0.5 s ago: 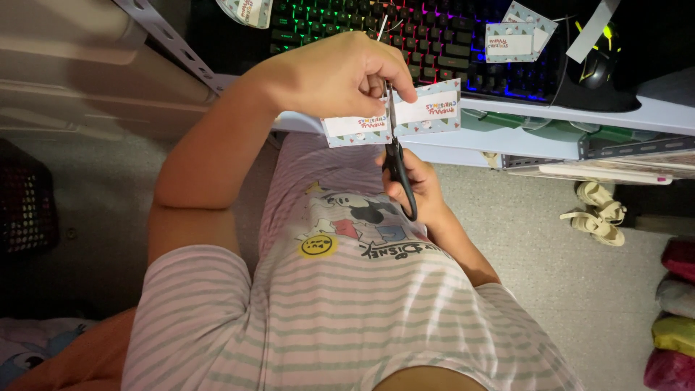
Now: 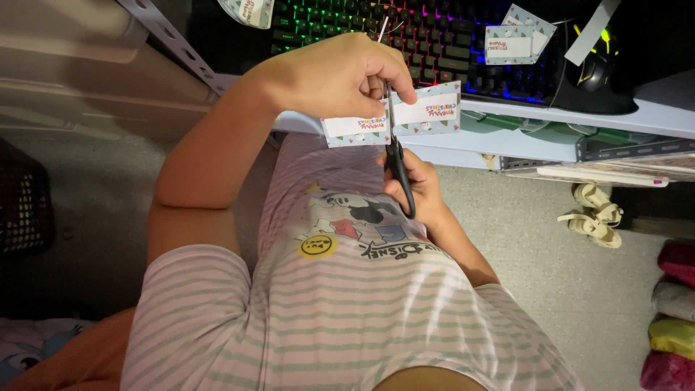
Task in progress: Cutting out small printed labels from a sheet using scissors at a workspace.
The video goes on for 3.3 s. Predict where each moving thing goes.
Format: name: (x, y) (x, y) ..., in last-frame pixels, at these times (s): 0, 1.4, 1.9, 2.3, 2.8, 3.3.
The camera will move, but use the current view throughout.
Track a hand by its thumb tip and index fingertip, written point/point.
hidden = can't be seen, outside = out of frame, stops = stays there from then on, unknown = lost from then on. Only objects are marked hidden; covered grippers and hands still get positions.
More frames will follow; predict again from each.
black-handled scissors: (393, 150) (493, 108) (478, 103) (453, 118) (410, 156) (406, 151)
printed Christmas label: (356, 128) hidden (420, 33) stops
printed Christmas label: (428, 110) (447, 123) (415, 111) (395, 94) (385, 97) (383, 95)
right hand: (387, 186)/(380, 163) (438, 130)/(462, 112) (423, 135)/(444, 107) (423, 163)/(421, 131) (401, 206)/(385, 164) (394, 198)/(386, 164)

